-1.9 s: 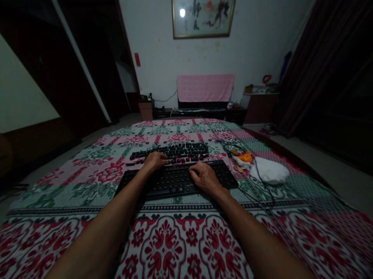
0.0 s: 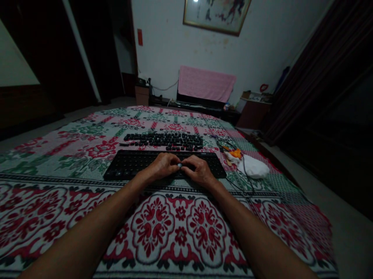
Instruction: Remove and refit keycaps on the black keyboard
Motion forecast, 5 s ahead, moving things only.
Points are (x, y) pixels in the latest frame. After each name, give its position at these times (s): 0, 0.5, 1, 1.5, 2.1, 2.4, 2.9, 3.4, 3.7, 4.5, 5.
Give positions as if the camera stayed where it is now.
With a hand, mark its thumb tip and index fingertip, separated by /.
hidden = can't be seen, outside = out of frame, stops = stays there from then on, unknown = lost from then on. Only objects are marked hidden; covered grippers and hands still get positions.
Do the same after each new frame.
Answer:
black keycap: (180, 165) (181, 170) (182, 171) stops
left hand: (178, 167)/(180, 165) (178, 172)/(181, 170) (178, 173)/(181, 171) (180, 173)/(181, 171) (181, 173)/(181, 171) (180, 173)/(181, 171) (180, 172)/(180, 171) (180, 171)/(181, 172) (179, 171)/(181, 172) (180, 174)/(180, 171) (180, 174)/(180, 172)
right hand: (185, 168)/(182, 166) (185, 172)/(184, 169) (186, 173)/(183, 171) (185, 173)/(183, 172) (185, 174)/(185, 173) (186, 174)/(185, 173) (185, 172)/(183, 172) (185, 171)/(184, 173) stops

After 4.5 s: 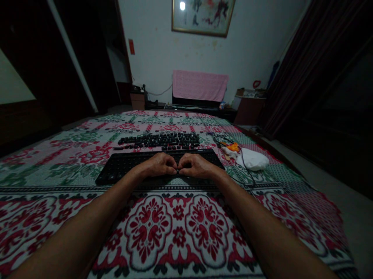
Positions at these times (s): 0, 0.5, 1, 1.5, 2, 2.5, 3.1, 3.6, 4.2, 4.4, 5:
black keycap: hidden hidden hidden hidden (163, 148) (167, 148) (179, 162) (182, 165) (184, 166) (185, 169) (185, 171)
left hand: (176, 172)/(177, 170) (176, 173)/(176, 171) (173, 169)/(175, 170) (163, 156)/(167, 156) (164, 149)/(163, 147) (166, 150)/(167, 149) (176, 165)/(177, 164) (179, 165)/(181, 164) (179, 166)/(181, 165) (180, 169)/(182, 168) (182, 170)/(182, 169)
right hand: (181, 172)/(180, 171) (182, 171)/(180, 173) (182, 171)/(181, 174) (185, 159)/(184, 163) (190, 158)/(188, 160) (188, 158)/(185, 158) (184, 164)/(181, 159) (186, 166)/(183, 163) (189, 167)/(187, 163) (190, 169)/(188, 167) (191, 171)/(188, 169)

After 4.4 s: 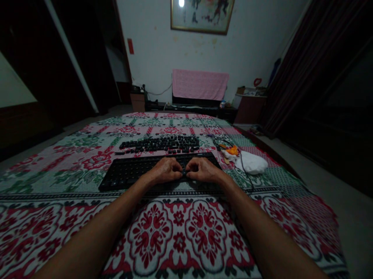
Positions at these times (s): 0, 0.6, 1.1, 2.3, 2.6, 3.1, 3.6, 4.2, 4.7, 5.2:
black keycap: hidden hidden hidden hidden hidden (170, 152) (178, 154) (192, 169) stops
left hand: (180, 174)/(182, 173) (182, 176)/(182, 174) (181, 177)/(182, 175) (177, 167)/(177, 169) (168, 152)/(169, 151) (170, 153)/(170, 150) (177, 155)/(176, 153) (191, 173)/(191, 171) stops
right hand: (190, 175)/(188, 172) (190, 176)/(188, 174) (190, 176)/(187, 174) (190, 170)/(188, 171) (197, 160)/(195, 162) (196, 161)/(195, 163) (197, 162)/(194, 163) (198, 172)/(194, 168) stops

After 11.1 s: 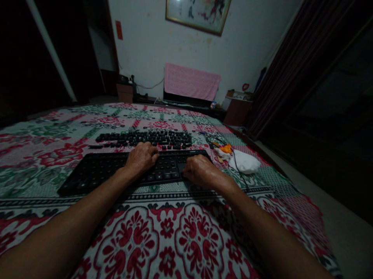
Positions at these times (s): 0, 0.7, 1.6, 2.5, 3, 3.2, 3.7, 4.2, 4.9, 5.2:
black keycap: hidden hidden (164, 147) (190, 170) stops
right hand: (188, 171)/(191, 178) (188, 174)/(185, 176) (166, 147)/(163, 146) (194, 174)/(189, 171) (194, 175)/(189, 173) stops

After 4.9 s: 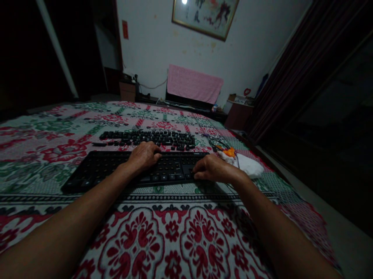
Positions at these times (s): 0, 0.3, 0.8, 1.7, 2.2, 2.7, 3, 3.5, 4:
black keycap: hidden hidden hidden hidden hidden hidden hidden (172, 148) (191, 156)
right hand: (197, 177)/(194, 176) (197, 177)/(193, 177) (197, 177)/(193, 177) (197, 175)/(196, 178) (200, 166)/(199, 168) (188, 151)/(186, 153) (182, 148)/(180, 147) (175, 149)/(173, 148) (194, 158)/(190, 157)

